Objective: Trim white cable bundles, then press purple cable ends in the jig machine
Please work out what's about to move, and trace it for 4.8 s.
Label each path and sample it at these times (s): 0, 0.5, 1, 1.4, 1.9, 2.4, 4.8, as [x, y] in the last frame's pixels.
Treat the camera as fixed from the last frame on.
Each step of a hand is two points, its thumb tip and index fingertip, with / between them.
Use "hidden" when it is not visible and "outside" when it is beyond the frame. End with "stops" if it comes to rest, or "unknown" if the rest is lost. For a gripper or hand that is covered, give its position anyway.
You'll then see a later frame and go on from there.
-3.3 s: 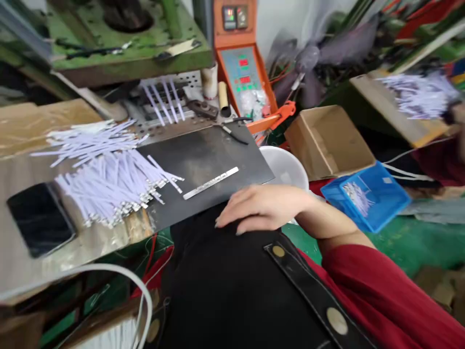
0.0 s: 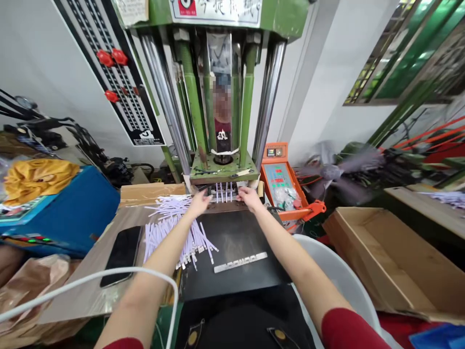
bunch of four purple cables: [225, 192] [223, 197] [228, 203] [235, 209] [229, 216] stops
left hand: [213, 197]/[211, 194] [224, 182]/[224, 189] unknown
right hand: [237, 193]/[237, 191] [222, 174]/[221, 179] [229, 189]/[229, 191] [235, 203]/[239, 206] unknown

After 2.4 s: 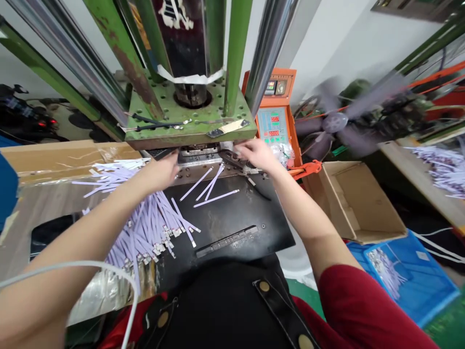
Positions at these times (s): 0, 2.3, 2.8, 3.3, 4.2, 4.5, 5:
black-handled cutting pliers: [248, 176] hidden hidden [214, 157] [323, 251] [293, 162] [281, 156]
left hand: [177, 170]/[180, 158] [190, 287]/[196, 278] [188, 289]/[194, 279] [185, 286]/[193, 278] [204, 285]/[211, 269] [199, 187]/[200, 175] unknown

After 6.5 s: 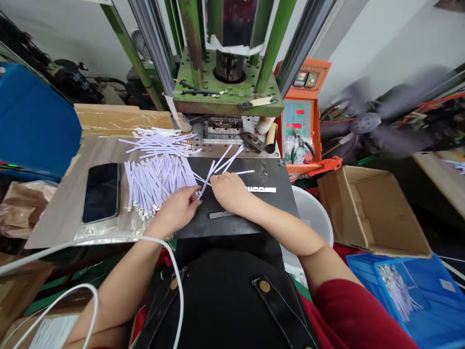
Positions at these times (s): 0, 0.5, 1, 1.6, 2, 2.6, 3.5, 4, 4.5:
slotted metal jig bar: [254, 189] [254, 187] [245, 191] [227, 195] [224, 195] [224, 195] [224, 195] [229, 196] [229, 196]
flat purple cable: [207, 179] [243, 176] [245, 188] [237, 196] [232, 203] stops
flat purple cable: hidden [276, 185] [265, 208] [248, 211] stops
flat purple cable: hidden hidden hidden hidden hidden hidden [117, 175] [197, 207] [199, 211]
left hand: [196, 199]/[200, 189] [248, 186]/[247, 186] [237, 190]/[241, 190] [201, 196]/[207, 194] [123, 187]/[133, 181] [141, 185]/[149, 187] [175, 184]/[175, 182] [217, 199]/[224, 200] [218, 198]/[222, 199]
right hand: [222, 186]/[218, 185] [262, 186]/[260, 189] [251, 193]/[247, 196] [205, 187]/[209, 184] [202, 194]/[203, 186] [197, 185]/[200, 180] [203, 184]/[202, 175] [211, 182]/[210, 177] [218, 178]/[213, 175]

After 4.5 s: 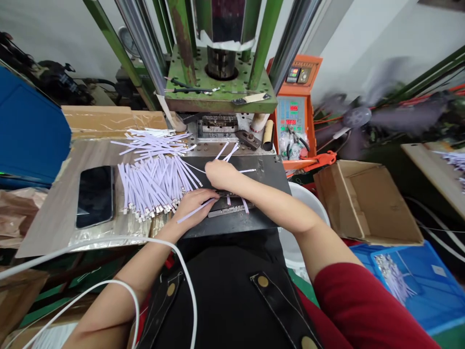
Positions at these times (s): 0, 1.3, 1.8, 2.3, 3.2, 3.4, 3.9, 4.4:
slotted metal jig bar: [227, 195] [235, 193] [219, 134] [219, 137] stops
flat purple cable: [228, 201] [248, 204] [224, 134] [225, 142] stops
flat purple cable: [246, 206] [253, 201] [229, 133] [228, 142] stops
flat purple cable: [196, 210] [224, 206] [206, 130] [209, 136] stops
flat purple cable: [195, 168] [226, 201] [210, 128] [212, 135] [213, 139] stops
right hand: [215, 177]/[209, 175] [257, 194]/[252, 190] [243, 116]/[239, 109] [223, 123]/[226, 119] [272, 228]/[266, 225] [271, 220]/[266, 214] [271, 223]/[266, 221] [227, 205]/[223, 203]

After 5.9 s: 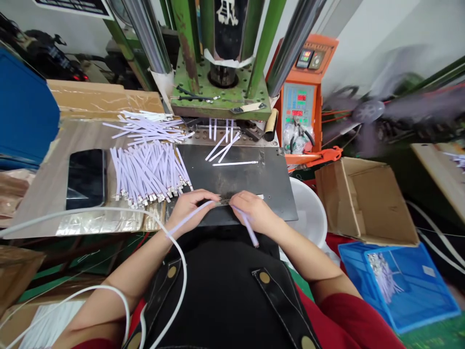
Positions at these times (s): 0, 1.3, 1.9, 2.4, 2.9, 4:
slotted metal jig bar: [227, 201] [224, 205] [227, 204] [221, 209] stops
flat purple cable: [190, 216] [202, 233] [209, 229] [201, 240] stops
flat purple cable: [248, 226] [233, 223] [238, 221] [231, 232] stops
flat purple cable: hidden [224, 224] [229, 227] [224, 236] stops
flat purple cable: hidden hidden [273, 199] [251, 229] stops
small bunch of purple cables: hidden hidden hidden hidden [206, 171] [204, 186]
left hand: [215, 201]/[219, 199] [214, 209]/[217, 203] [205, 209]/[211, 199] [192, 210]/[198, 205] [202, 199]/[213, 186] unknown
right hand: [232, 205]/[230, 210] [187, 184]/[185, 171] [247, 200]/[246, 201] [241, 198]/[234, 200] [220, 183]/[215, 180] unknown

